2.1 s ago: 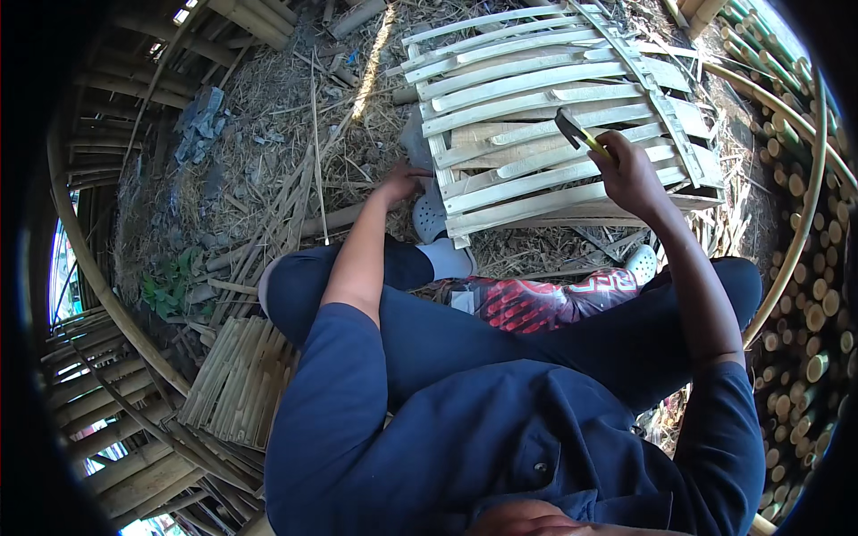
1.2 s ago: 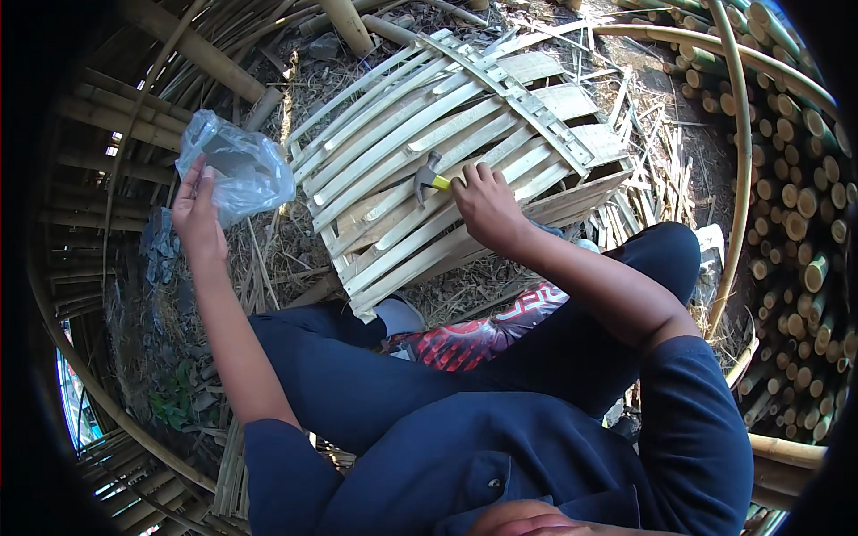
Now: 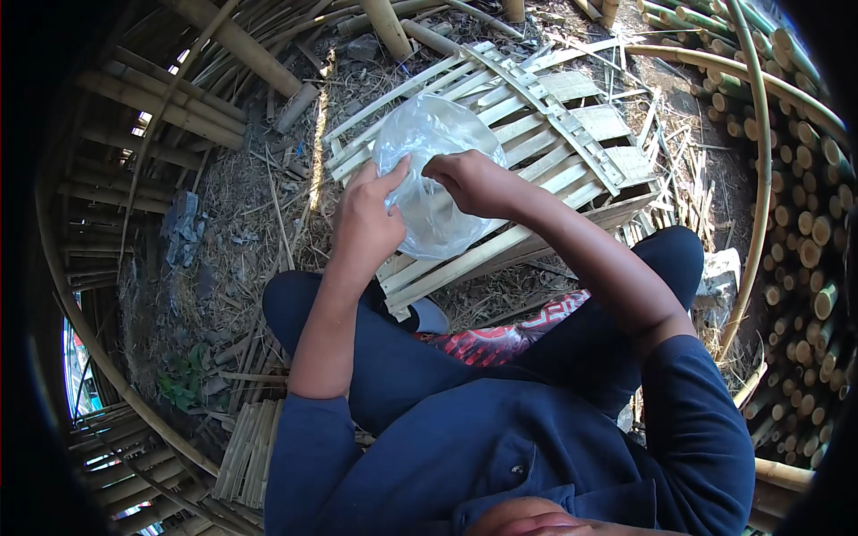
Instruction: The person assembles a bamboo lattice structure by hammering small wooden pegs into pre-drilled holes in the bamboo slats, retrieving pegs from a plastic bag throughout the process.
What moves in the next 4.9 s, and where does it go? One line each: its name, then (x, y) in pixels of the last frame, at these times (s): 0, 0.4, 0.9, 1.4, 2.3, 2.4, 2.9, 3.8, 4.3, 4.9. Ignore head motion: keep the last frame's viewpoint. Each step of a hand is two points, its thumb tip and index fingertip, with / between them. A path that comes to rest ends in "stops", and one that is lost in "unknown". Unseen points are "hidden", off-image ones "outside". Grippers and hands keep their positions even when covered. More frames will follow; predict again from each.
clear plastic bag: (436, 181) (424, 185) (424, 184) (441, 185) (440, 186) (436, 183) (376, 171) (310, 219) (333, 229) (333, 229)
small thin peg: hidden hidden hidden hidden hidden hidden hidden (457, 207) (437, 194) (429, 190)
left hand: (392, 210)/(404, 158) (368, 216)/(374, 157) (381, 219)/(384, 157) (395, 225)/(404, 163) (397, 215)/(403, 158) (394, 214)/(396, 157) (326, 177)/(304, 134) (292, 224)/(287, 219) (337, 219)/(336, 214) (405, 194)/(404, 185)
right hand: (442, 180)/(428, 174) (427, 190)/(450, 194) (430, 173)/(420, 166) (434, 169)/(436, 163) (418, 154)/(431, 151) (426, 150)/(432, 149) (432, 128)/(432, 137) (443, 166)/(442, 173) (437, 181)/(445, 195) (439, 195)/(446, 202)

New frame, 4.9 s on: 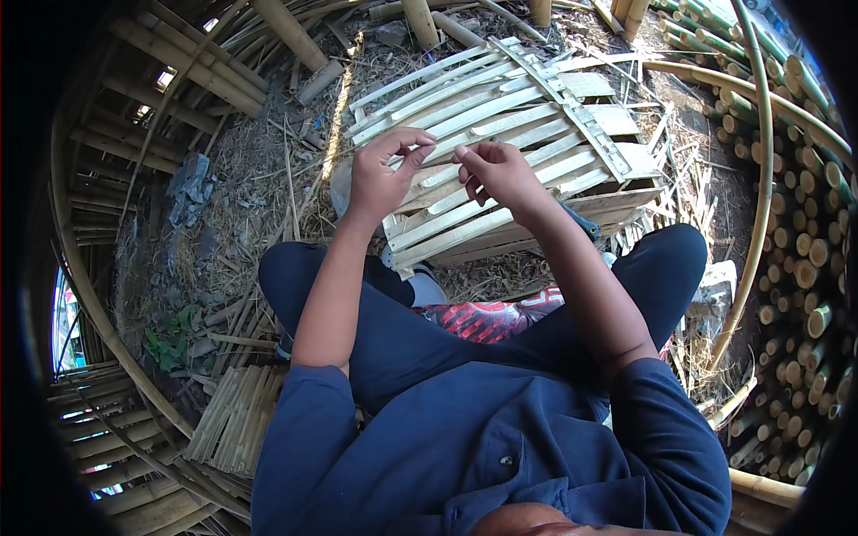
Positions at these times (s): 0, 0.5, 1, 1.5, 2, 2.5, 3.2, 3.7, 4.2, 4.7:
claw hammer with yellow handle: (552, 202) (515, 175) (598, 110) (647, 170) (641, 174) (639, 175) (650, 165) (634, 176) (629, 162) (632, 160)
small thin peg: (449, 151) (505, 145) (554, 143) (594, 143) (601, 163) (603, 167) (600, 169) (600, 170) (598, 160) (596, 156)
left hand: (429, 149)/(428, 140) (403, 122)/(402, 111) (453, 119)/(450, 113) (591, 147)/(592, 140) (594, 167)/(603, 158) (599, 170)/(605, 163) (601, 174)/(593, 171) (598, 173)/(587, 165) stops
right hand: (458, 156)/(464, 166) (529, 188)/(535, 182) (597, 119)/(597, 139) (615, 169)/(624, 185) (606, 178)/(616, 189) (607, 178)/(616, 190) (641, 176)/(643, 190) (608, 174)/(615, 189) (605, 164)/(607, 170) (608, 156)/(610, 174)

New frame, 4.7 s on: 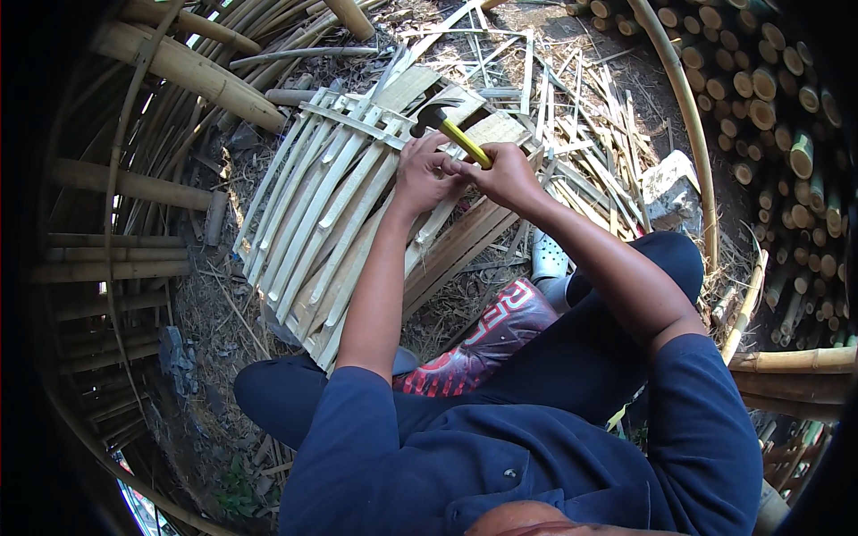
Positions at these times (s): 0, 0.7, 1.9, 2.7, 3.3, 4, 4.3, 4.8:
claw hammer with yellow handle: (477, 154) (505, 159) (503, 172) (501, 173) (503, 176) (503, 175) (502, 167) (477, 154)
right hand: (455, 162)/(474, 173) (504, 171)/(531, 179) (502, 184)/(527, 193) (502, 185)/(524, 195) (501, 188)/(521, 196) (503, 186)/(526, 198) (500, 180)/(522, 192) (462, 171)/(474, 169)

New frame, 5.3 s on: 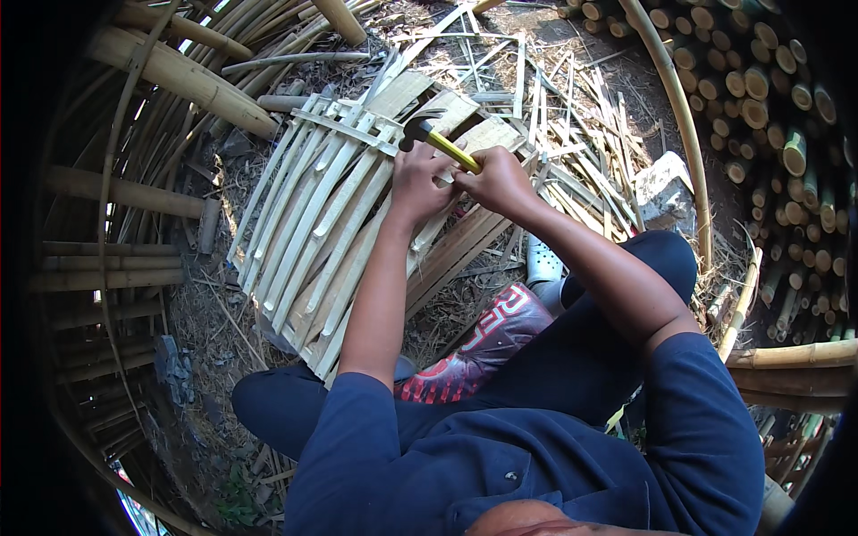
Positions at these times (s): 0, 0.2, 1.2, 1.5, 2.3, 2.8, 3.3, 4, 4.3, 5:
claw hammer with yellow handle: (464, 158) (469, 157) (473, 155) (472, 157) (509, 159) (494, 168) (494, 170) stops
left hand: (467, 180)/(460, 155) (469, 179)/(468, 154) (463, 182)/(454, 174) (461, 180)/(454, 175) (459, 181)/(453, 179) (459, 180)/(452, 177) (459, 180)/(454, 179) (457, 179)/(452, 179) (460, 180)/(451, 179) (463, 176)/(451, 188)
right hand: (460, 178)/(467, 177) (458, 174)/(465, 173) (460, 173)/(469, 175) (457, 172)/(470, 176) (506, 166)/(488, 143) (515, 180)/(479, 164) (522, 184)/(474, 161) (522, 185)/(473, 162) (521, 186)/(474, 163) (515, 188)/(476, 170)

